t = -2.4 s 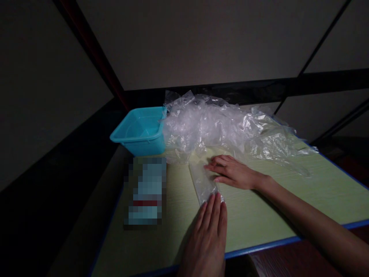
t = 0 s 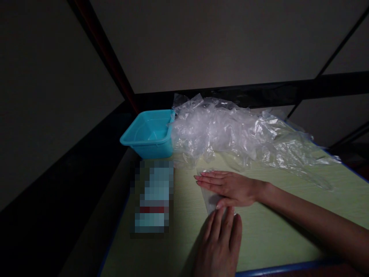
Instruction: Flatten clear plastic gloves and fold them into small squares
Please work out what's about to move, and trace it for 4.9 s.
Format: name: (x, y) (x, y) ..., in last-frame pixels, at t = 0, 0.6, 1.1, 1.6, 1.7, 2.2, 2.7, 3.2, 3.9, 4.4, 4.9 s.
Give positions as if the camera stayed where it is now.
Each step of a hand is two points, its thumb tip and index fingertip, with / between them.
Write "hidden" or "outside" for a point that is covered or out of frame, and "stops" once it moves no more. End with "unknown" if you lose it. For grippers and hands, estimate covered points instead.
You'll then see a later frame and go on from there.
left hand: (221, 240)/(238, 218) (221, 244)/(238, 217) (227, 270)/(240, 218) (236, 276)/(244, 220) outside/(246, 221) outside/(257, 231) outside/(251, 235) (187, 216)/(187, 211) (210, 231)/(218, 216) (212, 222)/(221, 219) (213, 222)/(225, 219)
right hand: (216, 211)/(197, 183) (206, 189)/(194, 168) (224, 203)/(212, 200) (232, 215)/(218, 208) (233, 215)/(219, 208) (235, 212)/(219, 203) (240, 196)/(232, 194) (244, 217)/(235, 214) (235, 219)/(237, 220) (236, 216)/(231, 214) (237, 219)/(238, 222)

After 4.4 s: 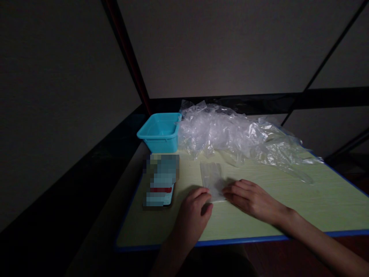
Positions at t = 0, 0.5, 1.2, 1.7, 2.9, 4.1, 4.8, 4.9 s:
left hand: (208, 204)/(217, 201) (210, 204)/(220, 202) (212, 206)/(218, 200) (222, 215)/(227, 198) (225, 216)/(227, 197) (209, 203)/(217, 195) stops
right hand: (229, 199)/(225, 198) (229, 203)/(231, 206) (230, 198)/(226, 199) (236, 211)/(230, 205) (229, 199)/(232, 202) (230, 210)/(228, 209) (229, 207)/(223, 201) (229, 207)/(223, 200)

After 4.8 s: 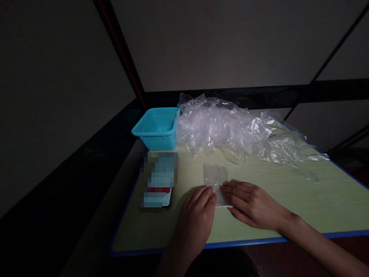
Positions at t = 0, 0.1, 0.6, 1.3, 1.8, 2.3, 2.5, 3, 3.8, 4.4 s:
folded clear plastic glove: (216, 185) (217, 185) (216, 185) (216, 185) (215, 184) (215, 184) (215, 184) (216, 184) (214, 178) (210, 175)
left hand: (211, 205)/(218, 197) (211, 205)/(218, 197) (211, 206)/(218, 197) (211, 208)/(225, 196) (212, 208)/(226, 198) (212, 207)/(227, 199) (213, 208)/(227, 199) (216, 206)/(233, 198) (203, 195)/(208, 174) (202, 182)/(194, 160)
right hand: (231, 208)/(224, 201) (231, 208)/(224, 200) (230, 209)/(219, 190) (230, 209)/(217, 186) (230, 209)/(217, 184) (230, 210)/(218, 187) (230, 209)/(219, 188) (230, 205)/(223, 197) (226, 186)/(227, 189) (218, 177)/(224, 176)

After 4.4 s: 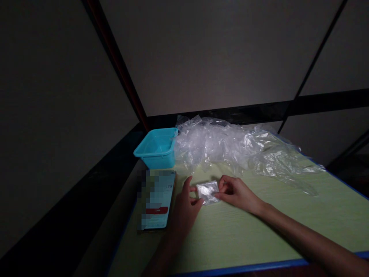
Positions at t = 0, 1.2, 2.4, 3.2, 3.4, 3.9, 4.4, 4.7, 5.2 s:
folded clear plastic glove: (208, 192) (212, 191) (210, 196) (209, 193) (209, 194) (209, 192) (216, 198) (217, 204) (220, 199)
left hand: (200, 200)/(192, 177) (216, 215)/(213, 187) (213, 220)/(212, 189) (213, 220)/(206, 183) (207, 208)/(207, 190) (207, 208)/(208, 196) (206, 201)/(207, 208) (207, 198)/(205, 208) (201, 193)/(205, 203)

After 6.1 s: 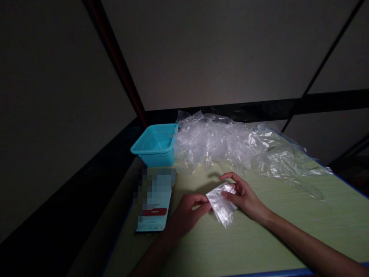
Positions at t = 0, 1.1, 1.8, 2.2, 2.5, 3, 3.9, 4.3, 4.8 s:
folded clear plastic glove: (222, 203) (221, 203) (220, 204) (219, 204) (218, 204) (218, 203) (218, 198) stops
left hand: (212, 205)/(213, 210) (209, 203)/(209, 209) (204, 195)/(206, 205) (209, 202)/(206, 208) (210, 202)/(206, 208) (209, 201)/(204, 208) (213, 202)/(216, 190) (212, 201)/(213, 189) (211, 203)/(206, 179)
right hand: (221, 193)/(221, 180) (220, 195)/(220, 182) (220, 196)/(220, 182) (221, 196)/(222, 183) (219, 202)/(216, 197) (219, 201)/(213, 180) (219, 194)/(214, 189) (219, 194)/(214, 188) (219, 195)/(214, 181)

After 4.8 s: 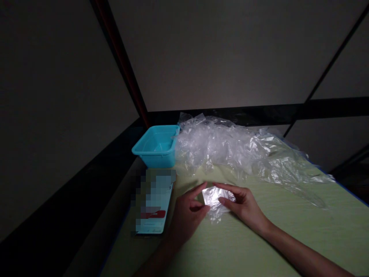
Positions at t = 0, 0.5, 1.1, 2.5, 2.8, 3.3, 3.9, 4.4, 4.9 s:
folded clear plastic glove: (217, 201) (224, 186) (196, 187) (204, 187) (208, 180) (212, 179) (205, 177) (172, 138) (163, 147)
turquoise plastic tub: (157, 146) (157, 146) (157, 146) (157, 146) (157, 146) (157, 146) (158, 145) (160, 145) (169, 141)
left hand: (210, 207)/(206, 183) (202, 198)/(200, 183) (196, 185)/(202, 181) (202, 190)/(198, 188) (203, 191)/(202, 189) (158, 165)/(157, 159) (157, 158)/(153, 161) (159, 163)/(154, 163) (162, 160)/(160, 160)
right hand: (219, 199)/(214, 184) (228, 184)/(229, 167) (199, 207)/(194, 205) (208, 182)/(211, 182) (211, 177)/(213, 174) (215, 175)/(217, 174) (207, 171)/(208, 172) (175, 135)/(178, 133) (162, 144)/(158, 144)

